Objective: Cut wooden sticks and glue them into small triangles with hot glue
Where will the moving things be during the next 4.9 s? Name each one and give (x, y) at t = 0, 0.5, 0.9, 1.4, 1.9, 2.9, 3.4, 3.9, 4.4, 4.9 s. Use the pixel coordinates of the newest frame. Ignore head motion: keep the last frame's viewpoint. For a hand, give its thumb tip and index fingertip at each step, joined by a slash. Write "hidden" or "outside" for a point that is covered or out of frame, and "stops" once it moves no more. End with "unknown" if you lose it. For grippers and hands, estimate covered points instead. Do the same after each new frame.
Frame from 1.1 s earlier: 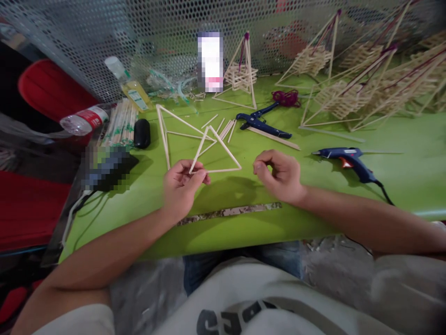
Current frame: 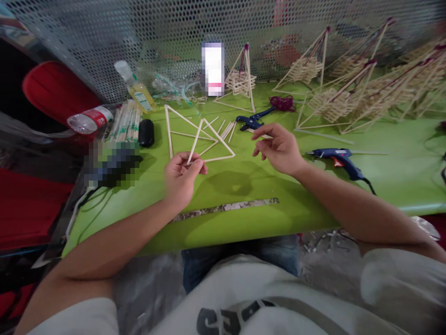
small wooden stick triangle: (208, 146) (218, 153) (217, 154) (223, 157) (232, 172) (236, 188) (236, 189) (235, 189) (233, 192) (232, 181)
left hand: (202, 161)/(199, 158) (210, 166)/(207, 163) (210, 166)/(207, 162) (213, 171)/(212, 166) (219, 177)/(218, 169) (228, 185)/(226, 184) (229, 186)/(227, 183) (229, 186)/(227, 184) (230, 186)/(228, 183) (230, 167)/(227, 171)
right hand: (256, 143)/(255, 134) (239, 169)/(242, 172) (245, 163)/(253, 174) (244, 160)/(242, 164) (235, 185)/(239, 184) (235, 176)/(232, 176) (234, 176)/(236, 181) (235, 177)/(236, 182) (234, 181)/(236, 186) (235, 168)/(240, 175)

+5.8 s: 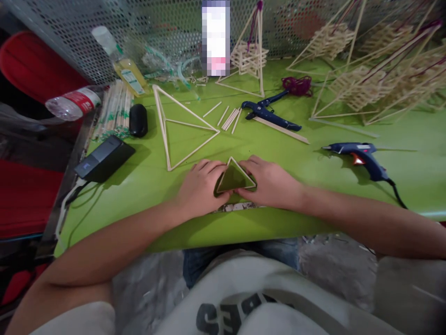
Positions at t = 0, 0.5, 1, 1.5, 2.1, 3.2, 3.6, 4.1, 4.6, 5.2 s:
left hand: (227, 190)/(230, 170) (229, 190)/(230, 169) (229, 189)/(230, 168) (228, 189)/(231, 169) (228, 189)/(231, 169) (238, 184)/(229, 159) (237, 184)/(229, 158) (236, 181)/(228, 156) (235, 179)/(228, 152) (238, 182)/(230, 158)

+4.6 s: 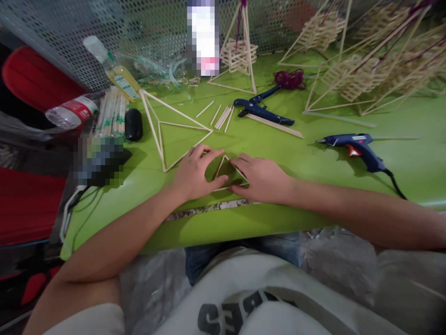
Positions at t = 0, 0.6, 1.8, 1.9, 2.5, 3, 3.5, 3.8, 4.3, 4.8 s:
left hand: (229, 177)/(222, 151) (231, 180)/(224, 156) (230, 178)/(224, 158) (229, 177)/(225, 157) (221, 167)/(225, 151) (212, 181)/(213, 176) (215, 183)/(214, 184) (216, 189)/(208, 186) (217, 189)/(208, 186) (218, 185)/(209, 184)
right hand: (231, 184)/(231, 166) (231, 184)/(230, 165) (232, 185)/(231, 167) (232, 185)/(231, 166) (231, 185)/(231, 166) (233, 186)/(233, 172) (236, 185)/(234, 172) (248, 181)/(241, 175) (250, 177)/(254, 182) (248, 179)/(253, 180)

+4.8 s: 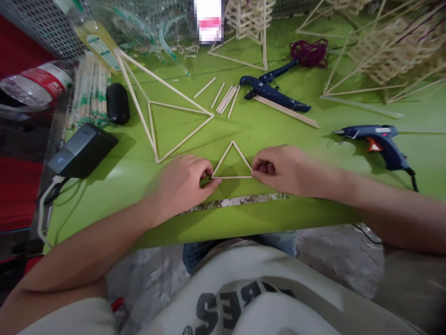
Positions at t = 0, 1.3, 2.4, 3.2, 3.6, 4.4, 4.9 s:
small wooden stick triangle: (232, 166) (223, 143) (230, 141) (235, 130) (232, 133) (230, 138) (217, 138)
left hand: (218, 179)/(208, 178) (218, 167)/(212, 164) (210, 171)/(206, 174) (209, 164)/(209, 160) (209, 161)/(208, 160) (208, 158)/(208, 158) (202, 151)/(201, 142)
right hand: (253, 175)/(259, 176) (258, 150)/(255, 145) (255, 144)/(252, 147) (260, 140)/(257, 148) (256, 142)/(255, 152) (265, 133)/(254, 148) (296, 92)/(289, 100)

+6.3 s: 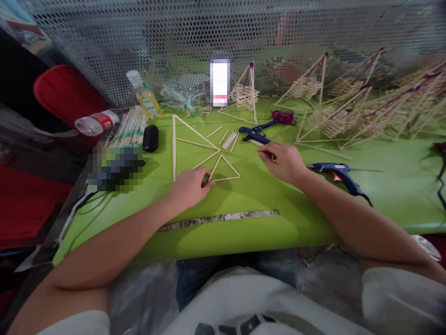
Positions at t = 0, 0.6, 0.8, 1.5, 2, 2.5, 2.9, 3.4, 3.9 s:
bunch of short wooden sticks: (229, 140) (229, 140) (229, 140) (220, 141) (219, 140) (216, 139) (221, 164) (217, 192) (209, 183)
left hand: (214, 182)/(211, 180) (215, 184)/(212, 181) (215, 184)/(211, 181) (214, 185)/(208, 179) (213, 185)/(209, 179) (214, 183)/(208, 181) (216, 173)/(224, 172) (225, 195)/(229, 195) (217, 183)/(218, 184)
right hand: (262, 154)/(258, 156) (252, 152)/(245, 149) (246, 147)/(232, 135) (224, 138)/(208, 128) unknown

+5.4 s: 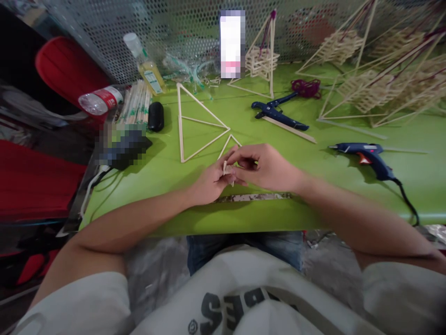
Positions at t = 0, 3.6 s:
bunch of short wooden sticks: (229, 171) (223, 111)
left hand: (239, 176)/(248, 160) (239, 105)/(230, 99)
right hand: (229, 173)/(230, 173) (321, 84)/(317, 88)

